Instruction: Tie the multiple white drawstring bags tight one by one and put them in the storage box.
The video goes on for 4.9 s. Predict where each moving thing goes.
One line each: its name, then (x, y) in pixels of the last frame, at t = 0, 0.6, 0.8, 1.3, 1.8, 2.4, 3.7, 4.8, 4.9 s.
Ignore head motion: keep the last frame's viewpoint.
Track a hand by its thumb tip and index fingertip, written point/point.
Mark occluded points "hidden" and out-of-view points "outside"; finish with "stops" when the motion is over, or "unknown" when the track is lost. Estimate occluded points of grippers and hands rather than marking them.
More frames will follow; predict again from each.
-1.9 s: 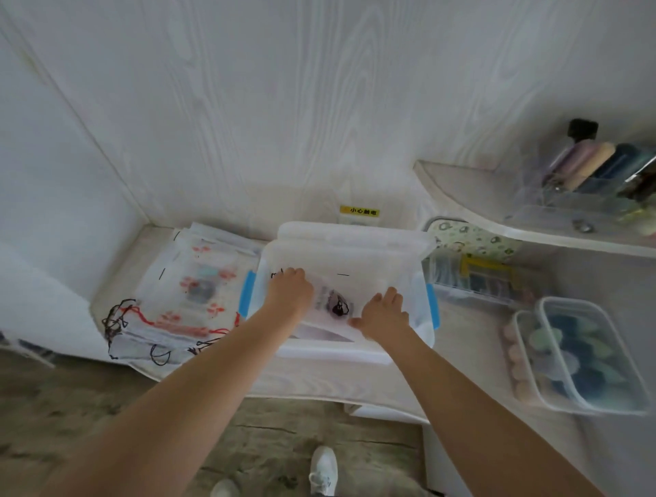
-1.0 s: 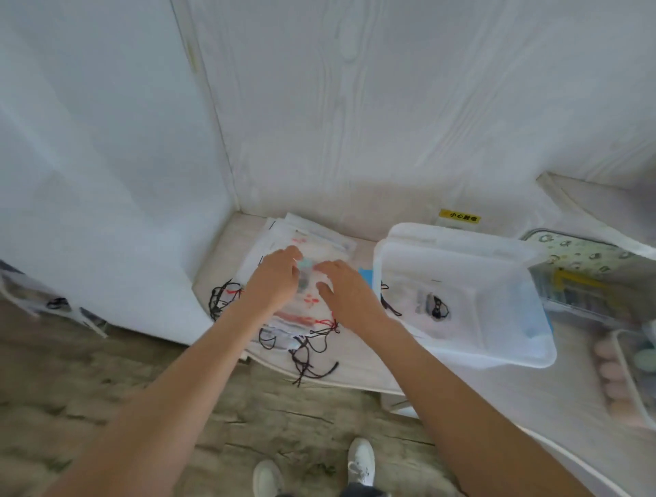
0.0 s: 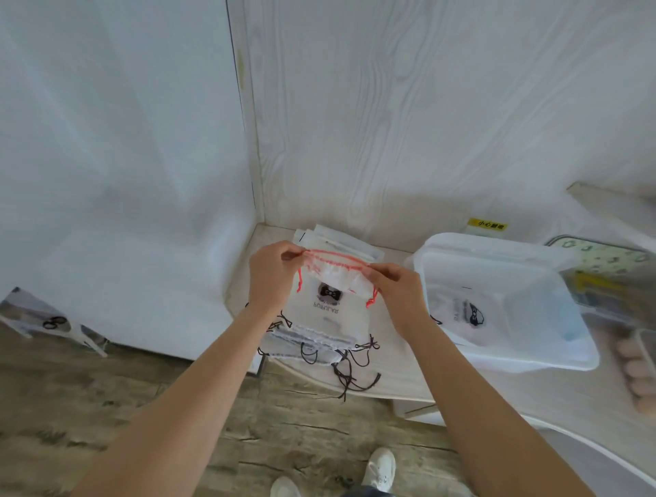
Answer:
white bag with red print and red drawstring: (336, 272) (341, 283) (342, 276) (350, 307) (347, 299) (342, 297) (328, 302) (335, 293) (337, 292)
left hand: (307, 254)/(308, 252) (299, 234)/(302, 243) (295, 241)/(311, 235) (321, 246)/(318, 250) (333, 266)/(320, 265) (321, 247)/(325, 266) (345, 247)/(358, 258) (328, 231)/(323, 245) (320, 226)/(318, 238)
right hand: (365, 270)/(363, 269) (376, 257)/(376, 266) (388, 250)/(378, 261) (373, 253)/(371, 265) (364, 269)/(374, 275) (360, 264)/(363, 274) (340, 294)/(337, 299) (357, 270)/(351, 265) (359, 269)/(352, 270)

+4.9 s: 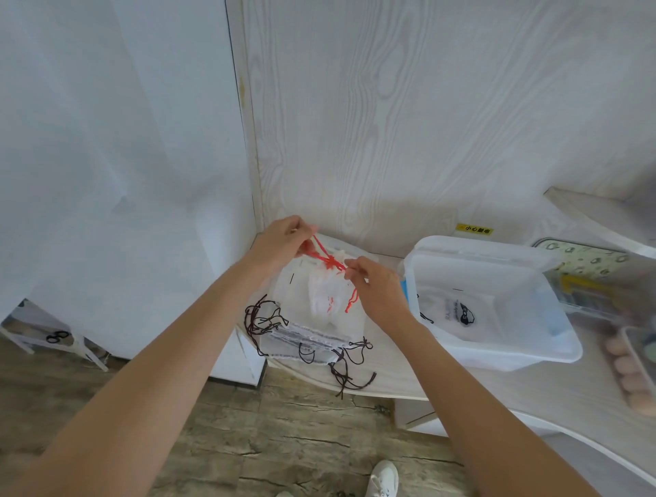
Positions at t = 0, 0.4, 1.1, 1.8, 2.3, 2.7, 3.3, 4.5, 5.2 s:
white bag with red print and red drawstring: (331, 290) (334, 287) (333, 294) (334, 299) (336, 301) (351, 302) (342, 299) (347, 302) (338, 301)
left hand: (314, 228)/(312, 238) (318, 237)/(314, 245) (316, 234)/(320, 245) (350, 259)/(360, 260) (355, 238)/(358, 242) (352, 268)/(353, 262) (334, 267)/(348, 264) (351, 263)/(355, 257) (344, 266)/(351, 268)
right hand: (351, 269)/(345, 270) (364, 266)/(358, 270) (375, 246)/(367, 247) (356, 261)/(360, 258) (348, 270)/(341, 277) (358, 266)/(357, 272) (353, 268)/(352, 262) (357, 265)/(355, 260) (356, 272)/(356, 268)

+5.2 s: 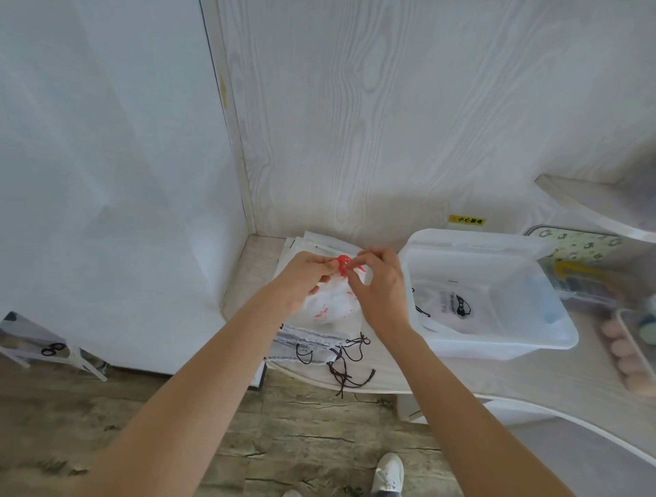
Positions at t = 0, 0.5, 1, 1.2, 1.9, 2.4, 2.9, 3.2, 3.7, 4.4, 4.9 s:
white bag with red print and red drawstring: (331, 301) (331, 301) (333, 298) (333, 297) (390, 264) (476, 268) (457, 302) (455, 302) (459, 306) stops
white POPULAR bag with dark drawstring: hidden hidden hidden hidden (333, 296) (333, 296) (333, 296) (333, 296) (333, 296) (318, 300) (316, 275)
left hand: (337, 265)/(344, 267) (338, 262)/(347, 262) (322, 259)/(321, 251) (316, 263)/(322, 258) (376, 196)/(369, 217) (429, 227)/(420, 212) (445, 304)/(443, 279) (444, 301)/(438, 288) (344, 256)/(349, 241) (298, 297)/(297, 295) (279, 259)/(275, 254)
right hand: (350, 271)/(349, 266) (339, 260)/(341, 261) (367, 270)/(368, 270) (378, 271)/(377, 271) (399, 253)/(402, 248) (499, 267)/(507, 247) (469, 297)/(471, 273) (458, 309)/(458, 283) (393, 263)/(381, 248) (342, 294)/(339, 297) (355, 263)/(352, 260)

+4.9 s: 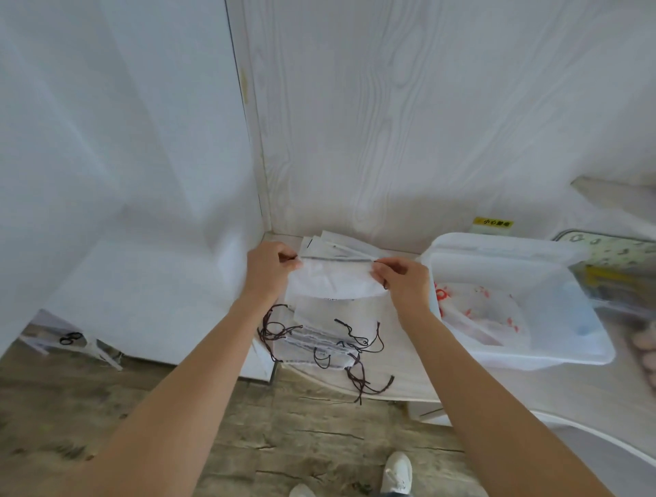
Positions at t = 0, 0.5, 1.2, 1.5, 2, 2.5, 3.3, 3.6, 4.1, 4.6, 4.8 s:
white POPULAR bag with dark drawstring: (336, 279) (334, 270) (341, 291) (345, 291) (349, 293) (347, 301) (349, 313) (346, 312) (343, 308) stops
left hand: (299, 262)/(295, 256) (294, 244)/(299, 246) (304, 239)/(302, 248) (325, 264)/(313, 257) (324, 265)/(314, 280) (332, 253)/(332, 262) (350, 252)/(363, 270) (357, 263)/(362, 278) (329, 264)/(324, 258) (322, 257)/(317, 264) (309, 261)/(301, 271)
right hand: (377, 267)/(375, 265) (371, 259)/(368, 259) (362, 269)/(353, 255) (387, 271)/(382, 268) (369, 277)/(373, 283) (367, 266)/(363, 267) (362, 293)/(364, 299) (355, 290)/(352, 293) (361, 279)/(357, 278) (363, 276)/(359, 282) (375, 278)/(373, 280)

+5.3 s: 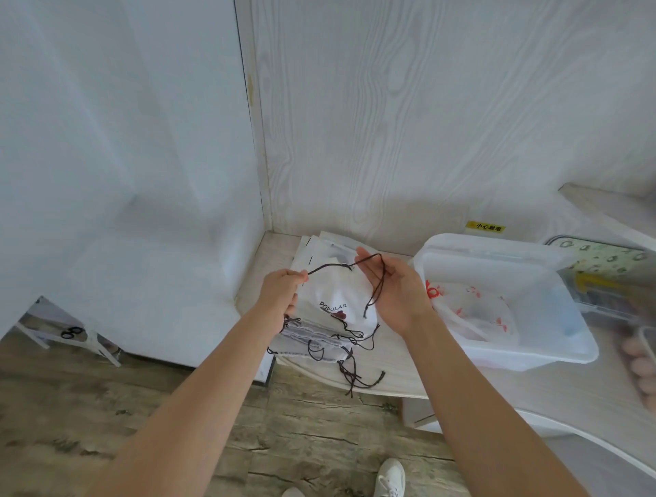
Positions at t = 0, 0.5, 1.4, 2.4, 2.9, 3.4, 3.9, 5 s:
white POPULAR bag with dark drawstring: (341, 299) (343, 308) (343, 306) (347, 308) (353, 312) (352, 312) (345, 312) (342, 311)
left hand: (307, 277)/(305, 281) (325, 259)/(321, 270) (333, 241)/(321, 228) (338, 273)/(354, 265) (353, 276)/(352, 277) (349, 275)/(346, 277) (346, 275)/(352, 278) (343, 277)/(347, 275)
right hand: (379, 258)/(372, 257) (357, 264)/(343, 265) (352, 275)/(350, 270) (352, 276)/(353, 268) (355, 279)/(357, 271) (350, 283)/(360, 266) (360, 282)/(360, 278) (348, 279)/(350, 280)

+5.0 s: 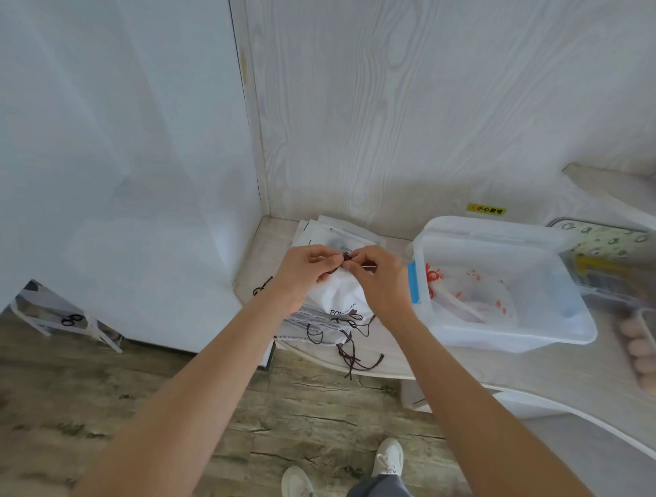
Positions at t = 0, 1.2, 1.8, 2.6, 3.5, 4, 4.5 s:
white POPULAR bag with dark drawstring: (340, 294) (359, 279) (445, 220) (479, 292) (468, 291) stops
white printed bag with dark drawstring: hidden hidden (352, 269) (352, 269) (352, 269) (352, 269) (334, 268)
left hand: (341, 261)/(346, 259) (363, 253)/(354, 237) (422, 168)/(422, 177) (442, 272)/(445, 259) (447, 256)/(447, 244) (320, 276)/(328, 269) (313, 300)/(312, 299)
right hand: (347, 263)/(348, 263) (380, 247)/(375, 243) (463, 241)/(461, 226) (520, 301)/(505, 279) (482, 278)/(484, 265) (347, 286)/(342, 270) (350, 299)/(347, 302)

